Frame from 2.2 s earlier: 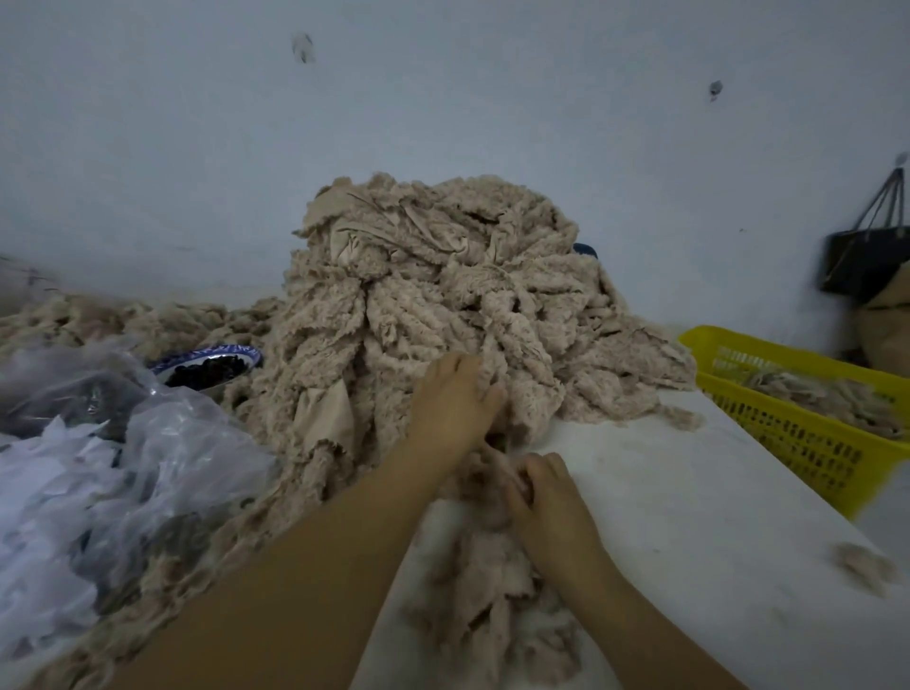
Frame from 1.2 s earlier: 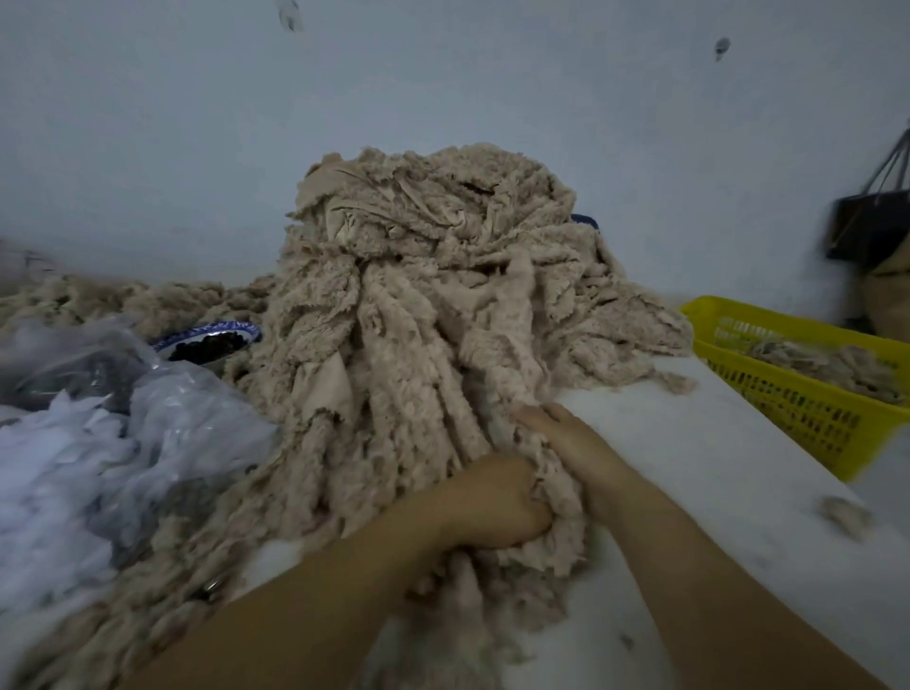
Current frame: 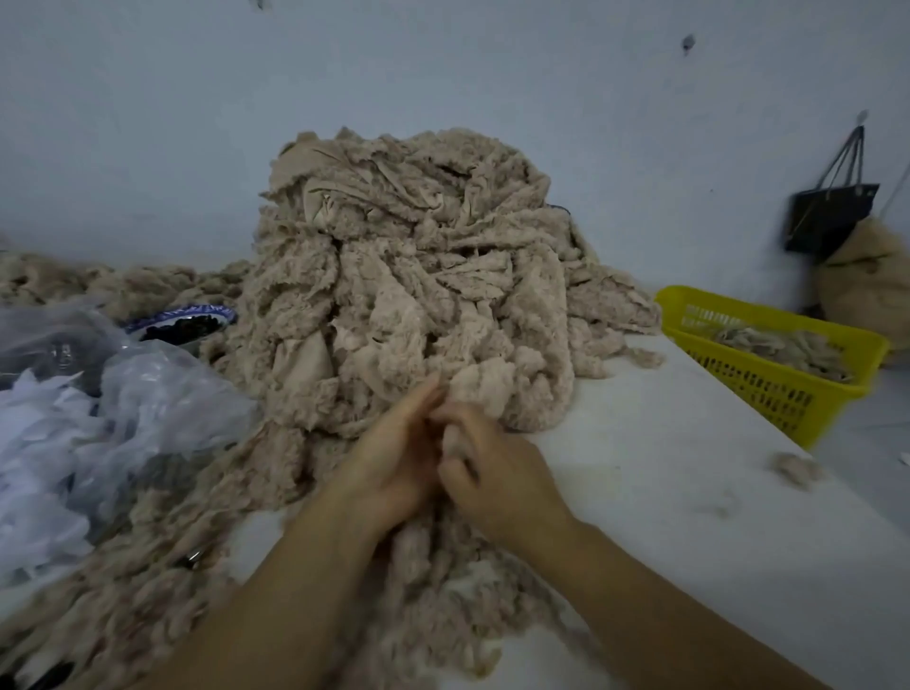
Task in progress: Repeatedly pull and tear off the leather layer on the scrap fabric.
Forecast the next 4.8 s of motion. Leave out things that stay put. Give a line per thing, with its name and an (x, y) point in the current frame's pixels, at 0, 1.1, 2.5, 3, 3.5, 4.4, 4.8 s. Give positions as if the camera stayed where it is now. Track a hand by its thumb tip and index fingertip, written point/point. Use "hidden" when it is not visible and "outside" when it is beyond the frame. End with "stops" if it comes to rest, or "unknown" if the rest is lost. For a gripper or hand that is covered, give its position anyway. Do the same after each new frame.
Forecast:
beige furry scrap fabric sheet: (455, 391) (510, 427) (470, 393) (453, 398) (481, 406) (454, 397) (488, 402)
left hand: (449, 374)/(488, 392) (549, 496)/(508, 520) (444, 399)/(458, 417) (452, 434)/(447, 424) (434, 436)/(452, 398) (392, 387)/(403, 354) (467, 439)/(469, 422)
right hand: (438, 458)/(419, 405) (497, 408)/(482, 426) (532, 395)/(545, 423) (456, 423)/(467, 388) (531, 377)/(530, 412) (552, 363)/(545, 420) (466, 425)/(477, 457)

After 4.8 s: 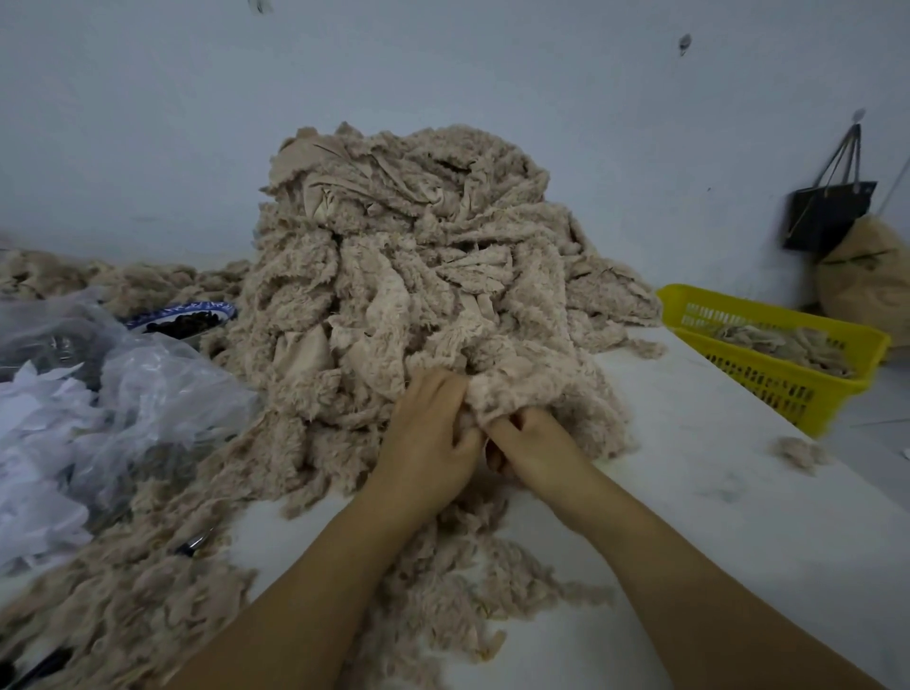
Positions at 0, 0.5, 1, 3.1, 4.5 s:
beige furry scrap fabric sheet: (491, 387) (462, 377) (487, 377) (446, 377) (458, 391)
small beige fur strip: hidden (530, 369) (685, 360) stops
fluffy beige fur piece: hidden hidden hidden (556, 399) (751, 381)
left hand: (470, 424)/(472, 408) (483, 402)/(494, 392) (442, 384)/(439, 336) (470, 407)/(489, 384) (383, 366)/(392, 353)
right hand: (469, 411)/(480, 442) (496, 401)/(490, 396) (543, 399)/(546, 408) (561, 366)/(555, 358) (544, 391)/(548, 391)

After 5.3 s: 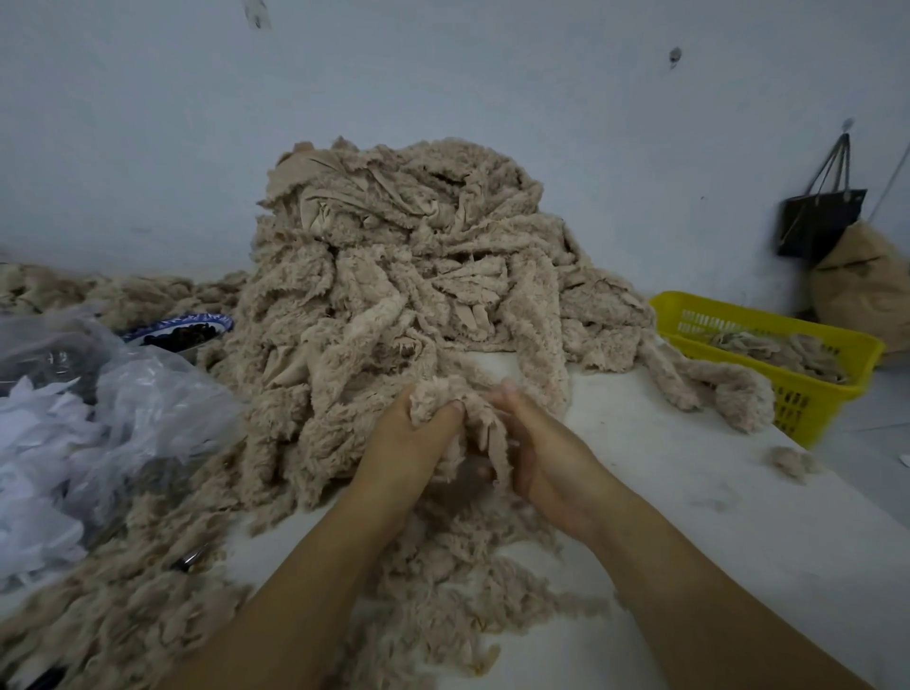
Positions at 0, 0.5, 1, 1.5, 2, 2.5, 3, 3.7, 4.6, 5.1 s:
beige furry scrap fabric sheet: (452, 413) (452, 421) (440, 409) (428, 400) (429, 391) (448, 407) (444, 410) (464, 400) (462, 422) (454, 422)
small beige fur clump: hidden hidden hidden hidden (486, 404) (772, 390) hidden hidden hidden hidden
left hand: (457, 396)/(462, 383) (426, 387)/(458, 385) (398, 370)/(423, 370) (393, 366)/(431, 356) (457, 377)/(477, 384) (406, 411)/(403, 396) (371, 423)/(369, 394) (454, 418)/(446, 440) (348, 393)/(374, 394) (374, 380)/(383, 384)
right hand: (500, 380)/(462, 398) (493, 402)/(497, 425) (504, 375)/(520, 417) (455, 415)/(447, 421) (473, 426)/(471, 410) (497, 431)/(493, 410) (504, 441)/(491, 432) (504, 398)/(489, 398) (566, 381)/(540, 389) (556, 384)/(535, 413)

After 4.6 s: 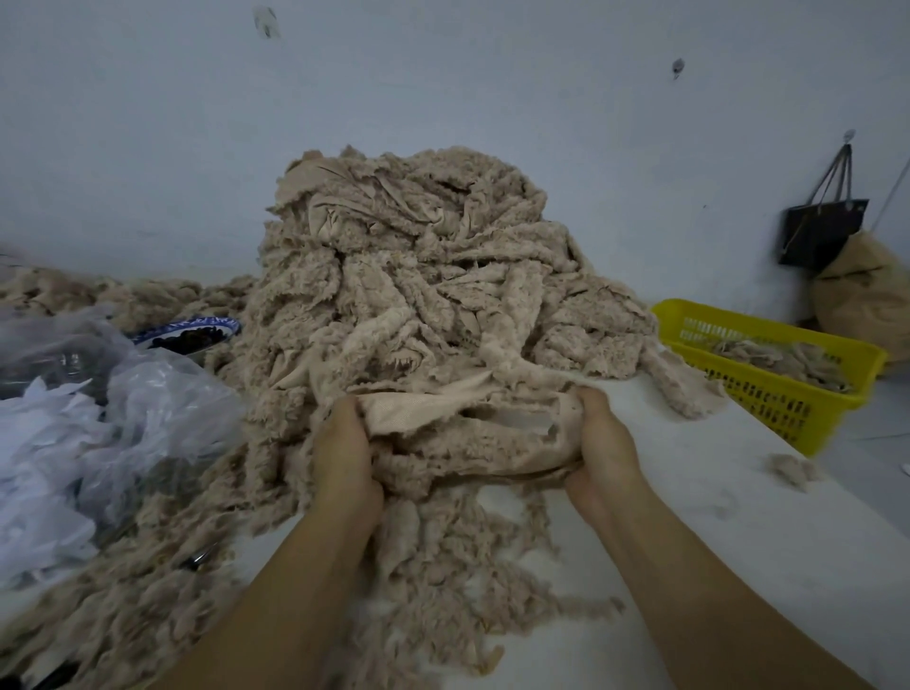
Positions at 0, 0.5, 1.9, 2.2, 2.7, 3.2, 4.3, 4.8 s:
beige furry scrap fabric sheet: (466, 427) (459, 426) (459, 419) (462, 415) (459, 405) (470, 413) (482, 410) (476, 401)
left hand: (354, 396)/(380, 398) (381, 384)/(389, 388) (378, 378)/(386, 377) (397, 374)/(368, 346) (412, 388)/(437, 386) (474, 440)/(479, 429) (483, 412)/(485, 441) (369, 373)/(374, 380)
right hand: (570, 387)/(543, 395) (560, 390)/(539, 418) (578, 391)/(594, 409) (499, 410)/(503, 426) (479, 398)/(497, 466) (507, 382)/(467, 410) (491, 416)/(506, 429) (637, 404)/(627, 407)

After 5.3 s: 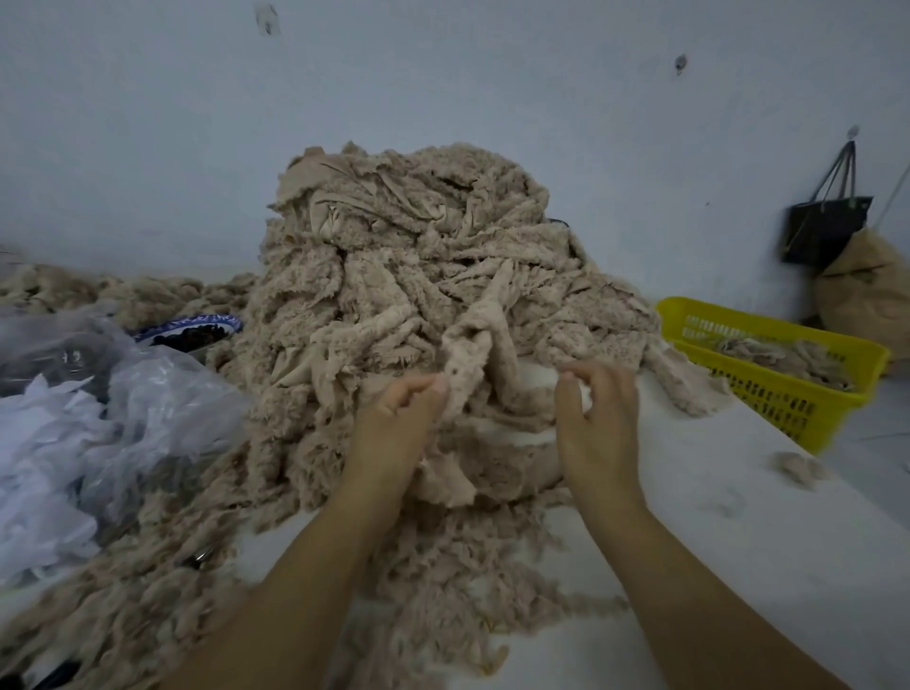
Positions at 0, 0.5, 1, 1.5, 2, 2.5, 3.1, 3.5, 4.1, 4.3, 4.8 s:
beige furry scrap fabric sheet: (466, 398) (523, 417) (504, 435) (490, 426) (484, 427) (496, 436) (460, 452) (510, 437) (517, 436) (520, 432) (469, 440)
left hand: (442, 374)/(453, 375) (536, 471)/(549, 476) (478, 425)/(479, 441) (480, 416)/(487, 428) (468, 411)/(477, 423) (450, 408)/(457, 419) (436, 391)/(463, 391) (519, 427)/(523, 440) (529, 448)/(540, 450) (518, 425)/(533, 433) (435, 387)/(463, 383)
right hand: (562, 375)/(548, 380) (525, 423)/(524, 402) (546, 387)/(535, 382) (486, 410)/(493, 437) (468, 433)/(482, 432) (525, 382)/(496, 401) (467, 445)/(465, 485) (511, 409)/(483, 415) (505, 412)/(514, 426) (543, 398)/(547, 416) (516, 417)/(514, 428)

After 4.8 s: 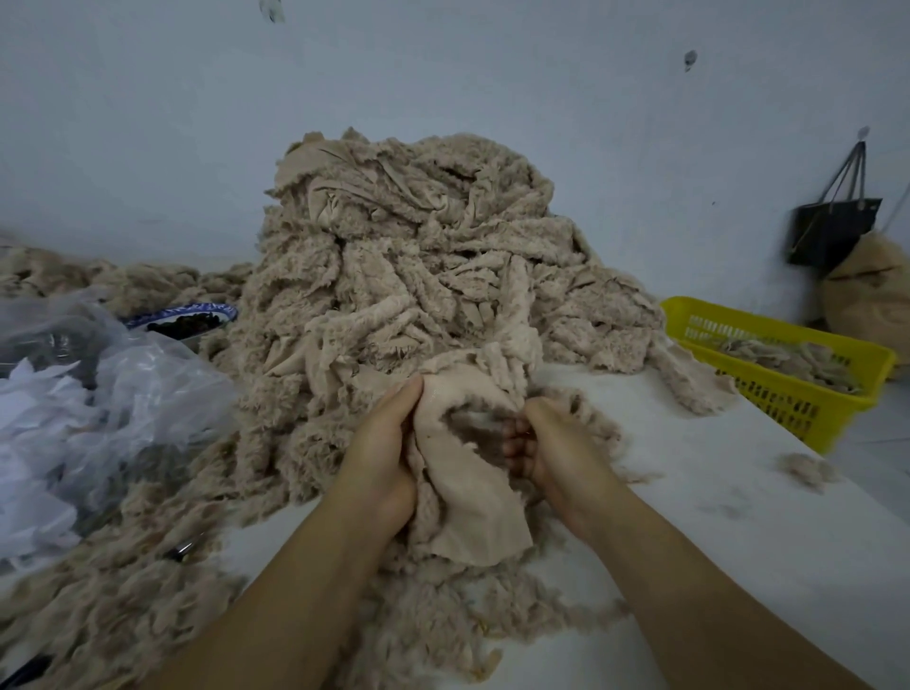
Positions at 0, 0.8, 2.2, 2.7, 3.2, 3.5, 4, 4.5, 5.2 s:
beige furry scrap fabric sheet: (466, 434) (467, 420) (454, 431) (479, 408) (458, 399) (454, 396) (477, 438) (431, 407) (433, 430)
left hand: (432, 378)/(461, 374) (447, 405)/(453, 420) (429, 391)/(443, 413) (485, 397)/(491, 400) (412, 356)/(423, 364) (408, 357)/(437, 364) (482, 392)/(501, 412) (394, 359)/(422, 374) (394, 353)/(438, 359)
right hand: (516, 412)/(514, 423) (488, 412)/(498, 437) (461, 435)/(460, 482) (493, 382)/(501, 356) (568, 391)/(565, 410) (571, 391)/(568, 388) (526, 412)/(496, 372) (485, 396)/(487, 353) (474, 405)/(469, 429)

